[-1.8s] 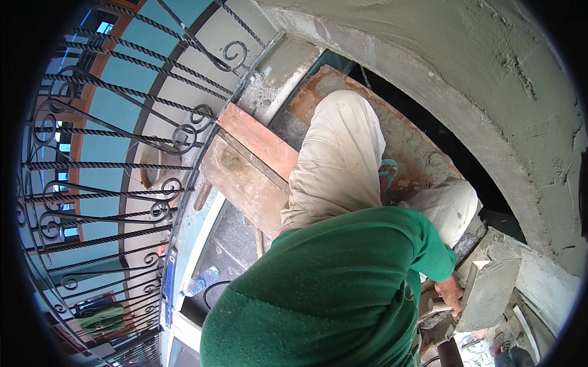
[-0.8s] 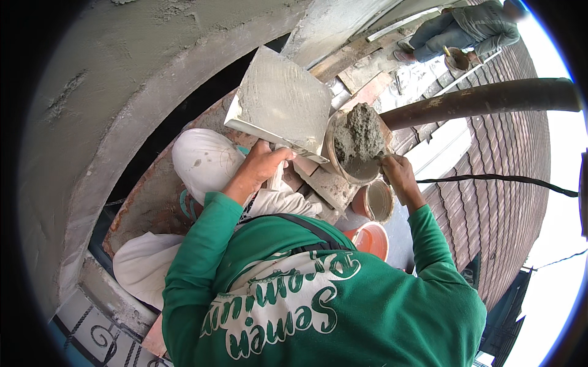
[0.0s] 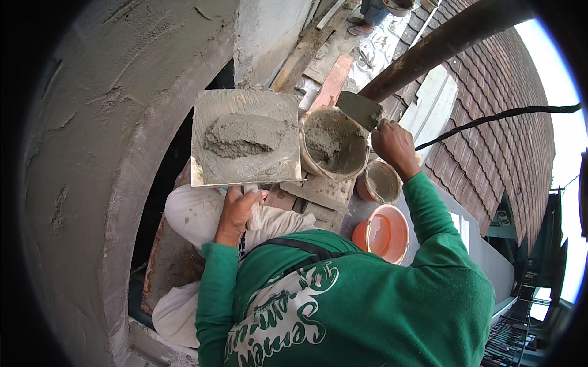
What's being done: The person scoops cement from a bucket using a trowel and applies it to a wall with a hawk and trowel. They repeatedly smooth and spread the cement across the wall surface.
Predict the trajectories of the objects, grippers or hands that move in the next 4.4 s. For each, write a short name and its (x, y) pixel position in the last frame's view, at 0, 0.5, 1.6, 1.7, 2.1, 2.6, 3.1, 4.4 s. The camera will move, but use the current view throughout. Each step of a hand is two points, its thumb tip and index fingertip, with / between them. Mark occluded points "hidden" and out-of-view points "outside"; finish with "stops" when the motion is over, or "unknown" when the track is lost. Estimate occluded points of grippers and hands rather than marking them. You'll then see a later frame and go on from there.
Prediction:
square plastering hawk: (246, 138) (245, 140) (243, 139) (242, 140) (237, 142) (246, 141) (242, 143) (152, 227)
wooden-handled scooping trowel: (363, 112) (335, 143) (326, 151) (326, 151) (331, 142) (308, 97) (348, 116) hidden
left hand: (262, 193)/(262, 186) (260, 193)/(259, 190) (259, 194)/(256, 189) (258, 194)/(255, 189) (255, 194)/(253, 190) (262, 195)/(259, 182) (264, 198)/(262, 178) (198, 270)/(192, 252)
right hand: (378, 132)/(383, 130) (349, 138)/(352, 137) (339, 156)/(348, 157) (339, 156)/(348, 157) (350, 146)/(353, 149) (345, 123)/(345, 117) (364, 130)/(372, 128) (197, 209)/(205, 192)

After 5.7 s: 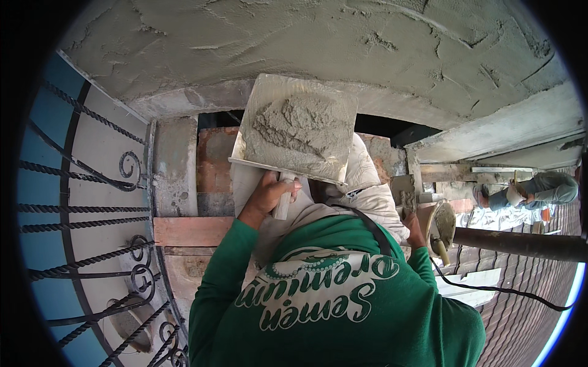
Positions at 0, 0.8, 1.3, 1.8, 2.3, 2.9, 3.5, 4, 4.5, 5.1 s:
square plastering hawk: (297, 128) (285, 81) (275, 5) outside (223, 13) (219, 6) (196, 13) (212, 19) (203, 37) (210, 45)
rectangular finishing trowel: (402, 195) (327, 130) (344, 28) hidden hidden hidden hidden hidden hidden hidden
left hand: (296, 186)/(298, 168) (295, 162)/(296, 142) (278, 113)/(279, 79) (275, 46)/(276, 25) (241, 89)/(239, 73) (234, 88)/(233, 68) (215, 93)/(210, 68) (220, 100)/(215, 74) (219, 112)/(214, 89) (230, 118)/(226, 99)
right hand: (392, 217)/(398, 212) (353, 164)/(343, 138) (362, 75)/(352, 58) unknown

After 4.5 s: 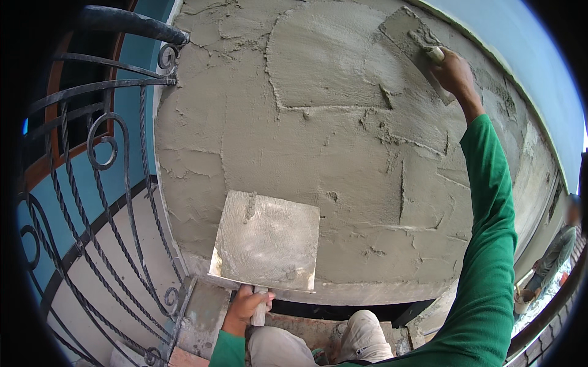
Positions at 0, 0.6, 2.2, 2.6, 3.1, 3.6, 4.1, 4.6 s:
square plastering hawk: (266, 241) (269, 248) (296, 264) (307, 266) (319, 270) (317, 271) (305, 268) (297, 270)
rectangular finishing trowel: (421, 52) (337, 29) (380, 23) (374, 20) (367, 22) (359, 25) (358, 27) (364, 26)
left hand: (270, 295)/(267, 279) (276, 301)/(273, 288) (298, 318)/(297, 304) (310, 318)/(310, 309) (319, 322)/(320, 312) (318, 321)/(317, 313) (309, 318)/(309, 311) (303, 321)/(303, 312)
right hand: (430, 64)/(430, 53) (354, 37)/(353, 29) (383, 26)/(384, 20) (375, 24)/(378, 21) (374, 24)/(379, 17) (370, 35)/(373, 28) (362, 33)/(367, 26) (371, 27)/(376, 22)

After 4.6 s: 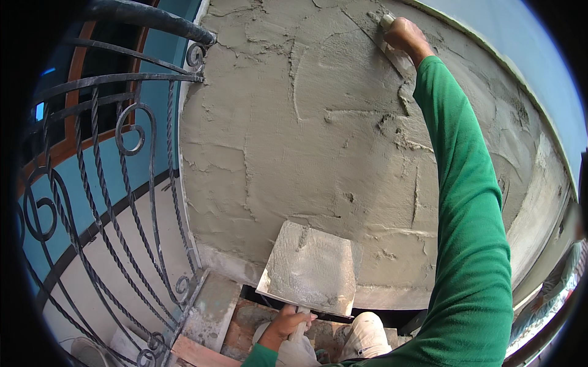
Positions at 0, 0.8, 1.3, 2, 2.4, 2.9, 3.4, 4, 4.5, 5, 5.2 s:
square plastering hawk: (311, 268) (289, 276) (285, 279) (309, 282) (331, 294) (386, 306) (438, 318) (442, 346) (445, 338) (460, 349) (460, 348)
rectangular finishing trowel: (384, 35) (301, 77) (334, 107) (441, 175) (469, 323) outside outside outside stops
left hand: (312, 318)/(312, 309) (292, 325)/(292, 314) (285, 327)/(286, 316) (301, 330)/(303, 318) (302, 329)/(309, 322) (357, 334)/(364, 330) (421, 339)/(422, 343) (436, 365)/outside (440, 365)/(439, 366) outside outside
right hand: (390, 36)/(395, 31) (297, 80)/(308, 79) (343, 122)/(349, 114) (453, 197)/(454, 187) (469, 330)/(473, 331) outside outside outside outside outside outside

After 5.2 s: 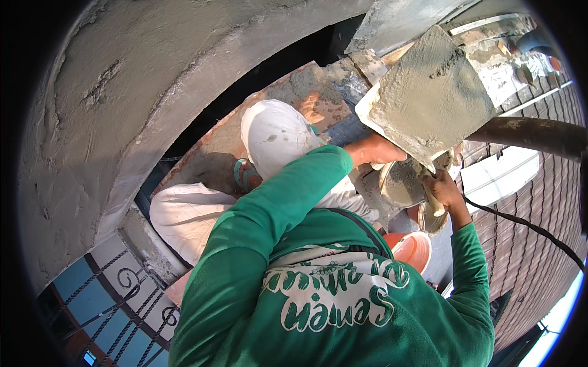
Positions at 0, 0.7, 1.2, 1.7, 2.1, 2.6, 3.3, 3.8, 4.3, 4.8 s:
square plastering hawk: (429, 96) (412, 99) (411, 99) (420, 127) (419, 125) (391, 87) (382, 80) (375, 89) (367, 104) (331, 109)
wooden-handled scooping trowel: (424, 182) (427, 171) (405, 190) (436, 187) (391, 199) (389, 172) (437, 152) (433, 112) (413, 87) (427, 156)
left hand: (405, 156)/(414, 143) (393, 155)/(398, 143) (394, 159)/(398, 150) (397, 183)/(403, 171) (391, 180)/(400, 166) (385, 150)/(390, 139) (369, 137)/(376, 128) (367, 150)/(373, 141) (352, 165)/(361, 152) (317, 183)/(322, 169)
right hand: (423, 177)/(424, 179) (422, 190)/(425, 188) (413, 203)/(416, 200) (419, 199)/(423, 199) (394, 200)/(396, 206) (396, 182)/(385, 190) (436, 174)/(423, 177) (441, 153)/(433, 160) (422, 143)/(434, 131) (436, 172)/(445, 173)

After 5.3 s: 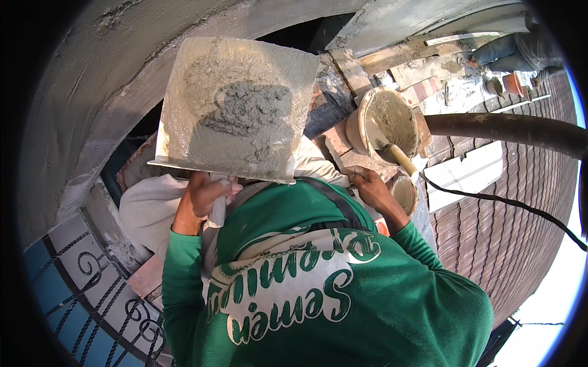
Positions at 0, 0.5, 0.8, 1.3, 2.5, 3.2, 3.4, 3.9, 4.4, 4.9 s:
square plastering hawk: (237, 108) (199, 126) (181, 146) (132, 187) (51, 207) (112, 260) (120, 252) (155, 262) (158, 260) (155, 265)
rectangular finishing trowel: (354, 170) hidden hidden hidden (80, 234) (70, 209) (63, 198) (93, 195) (56, 197) (42, 196)
left hand: (231, 186)/(233, 174) (199, 207)/(197, 191) (196, 225)/(195, 209) (177, 238)/(177, 224) (123, 240)/(106, 222) (138, 267)/(124, 255) (162, 273)/(146, 265) (190, 271)/(181, 268) (190, 268)/(179, 265) (186, 270)/(173, 268)
right hand: (350, 177)/(342, 177) (338, 216)/(339, 203) (337, 202)/(342, 191) (342, 143)/(345, 131) (109, 203)/(93, 208) (93, 183)/(82, 193) (89, 176)/(76, 185) (117, 182)/(104, 184) (77, 189)/(68, 181) (53, 201)/(47, 187)

